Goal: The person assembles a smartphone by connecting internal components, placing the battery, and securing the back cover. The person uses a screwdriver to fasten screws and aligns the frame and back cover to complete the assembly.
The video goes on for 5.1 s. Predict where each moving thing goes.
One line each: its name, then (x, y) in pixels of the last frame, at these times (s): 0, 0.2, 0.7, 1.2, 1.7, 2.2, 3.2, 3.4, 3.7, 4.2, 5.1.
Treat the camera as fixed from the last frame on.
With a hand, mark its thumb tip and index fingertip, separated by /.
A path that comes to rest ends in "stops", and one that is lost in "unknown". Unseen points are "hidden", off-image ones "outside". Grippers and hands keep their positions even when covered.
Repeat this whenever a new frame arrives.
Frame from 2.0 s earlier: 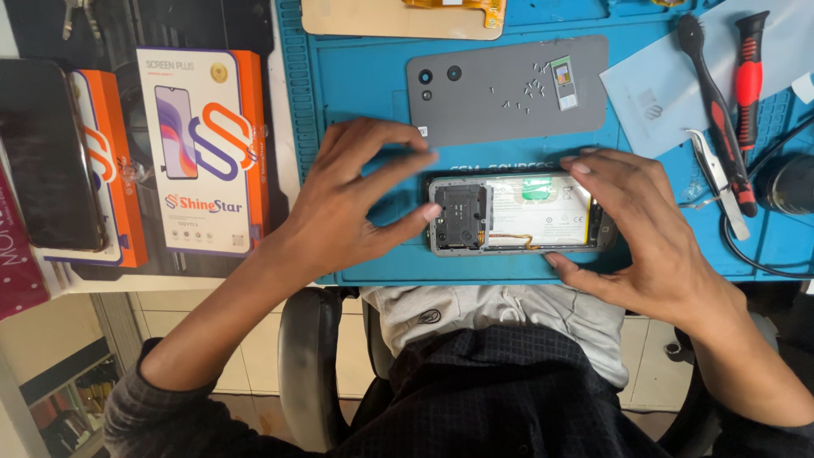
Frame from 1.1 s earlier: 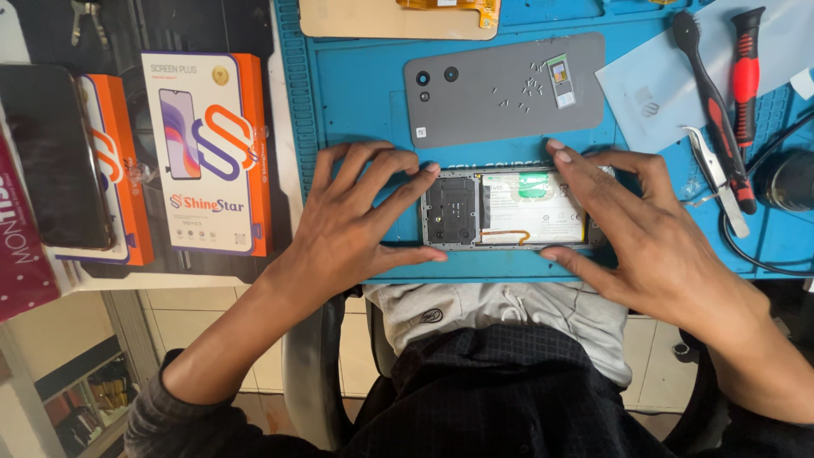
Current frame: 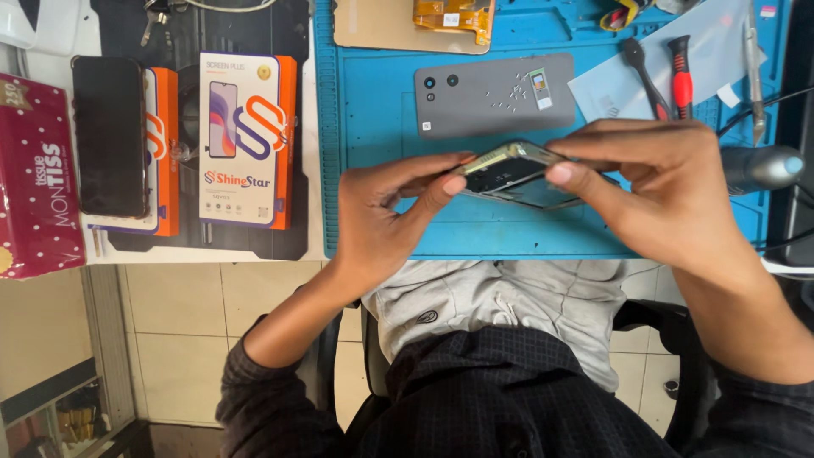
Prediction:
smartphone with exposed battery and frame: (524, 177) (551, 208) (615, 245) (624, 205) (626, 194) (640, 210) (599, 266) (599, 286) (592, 279) (609, 276) (626, 246)
left hand: (458, 185)/(462, 159) (499, 202)/(501, 177) (581, 283)/(588, 248) (602, 267)/(614, 231) (647, 263)/(655, 230) (669, 203)/(664, 183) (640, 248)/(627, 220) (632, 240)/(616, 218) (611, 217)/(594, 205) (588, 297)/(612, 259) (604, 314)/(617, 285)
right hand: (558, 169)/(556, 145) (592, 204)/(584, 180) (672, 277)/(656, 242) (669, 274)/(666, 243) (675, 241)/(692, 228) (705, 201)/(707, 174) (634, 252)/(648, 233) (638, 247)/(641, 224) (634, 251)/(637, 224) (625, 304)/(662, 281) (616, 288)/(641, 277)

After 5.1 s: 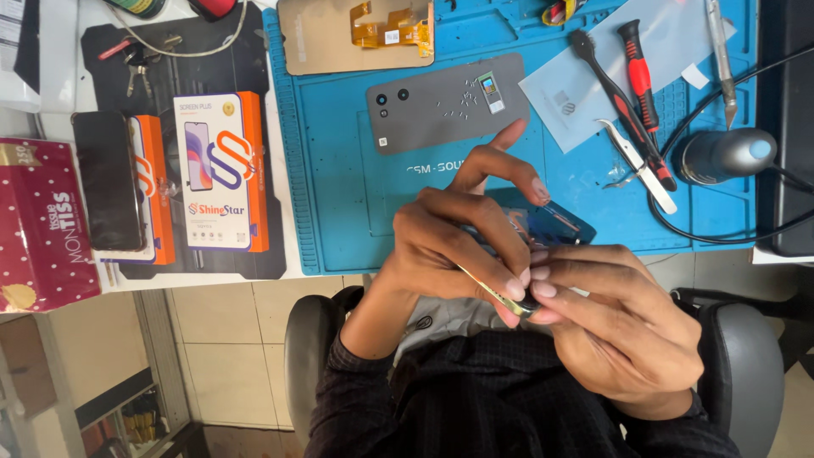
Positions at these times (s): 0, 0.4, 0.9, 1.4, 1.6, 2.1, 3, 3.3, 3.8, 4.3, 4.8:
smartphone with exposed battery and frame: (528, 252) (523, 246) (533, 242) (553, 232) (584, 204) (558, 219) (523, 236) (513, 230) (510, 239) (533, 218) (504, 212)
left hand: (510, 322)/(511, 293) (540, 328)/(543, 295) (545, 328)/(551, 279) (562, 272)/(564, 218) (544, 202)/(545, 171) (515, 200)/(518, 192) (533, 269)/(527, 240) (503, 257)/(515, 239) (507, 267)/(510, 261) (477, 250)/(470, 215) (443, 222)/(444, 201)
right hand: (528, 293)/(544, 282) (534, 284)/(559, 280) (546, 286)/(569, 279) (611, 244)/(607, 224) (634, 214)/(635, 190) (624, 204)/(606, 194) (575, 246)/(587, 235) (587, 238)/(573, 232) (572, 288)/(587, 269) (660, 204)/(648, 195) (596, 223)/(600, 186)

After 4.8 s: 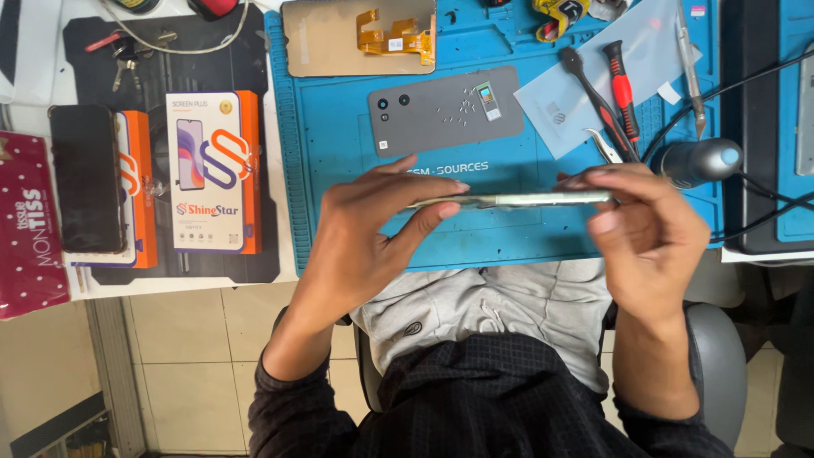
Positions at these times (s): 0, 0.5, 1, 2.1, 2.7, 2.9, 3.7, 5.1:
smartphone with exposed battery and frame: (511, 201) (490, 219) (487, 218) (444, 213) (447, 230) (480, 233) (574, 261) (588, 251)
left hand: (453, 210)/(455, 190) (457, 234)/(459, 220) (465, 239)/(468, 228) (424, 239)/(421, 227) (428, 254)/(426, 225) (464, 282)/(466, 249) (542, 303)/(538, 275) (557, 269)/(547, 255)
right hand: (596, 212)/(600, 177) (525, 234)/(524, 212) (510, 240)/(503, 210) (464, 237)/(462, 214) (480, 264)/(471, 231) (516, 275)/(523, 227) (602, 305)/(622, 273) (637, 259)/(640, 242)

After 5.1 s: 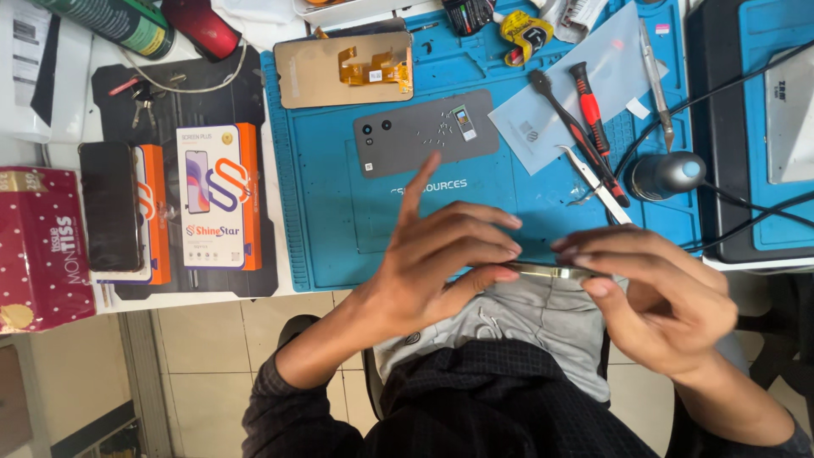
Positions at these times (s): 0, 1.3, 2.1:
smartphone with exposed battery and frame: (541, 261) (499, 241) (471, 241)
left hand: (515, 279)/(503, 266) (465, 263)/(461, 247) (447, 265)/(446, 249)
right hand: (585, 267)/(587, 251) (556, 264)/(561, 243) (503, 264)/(505, 244)

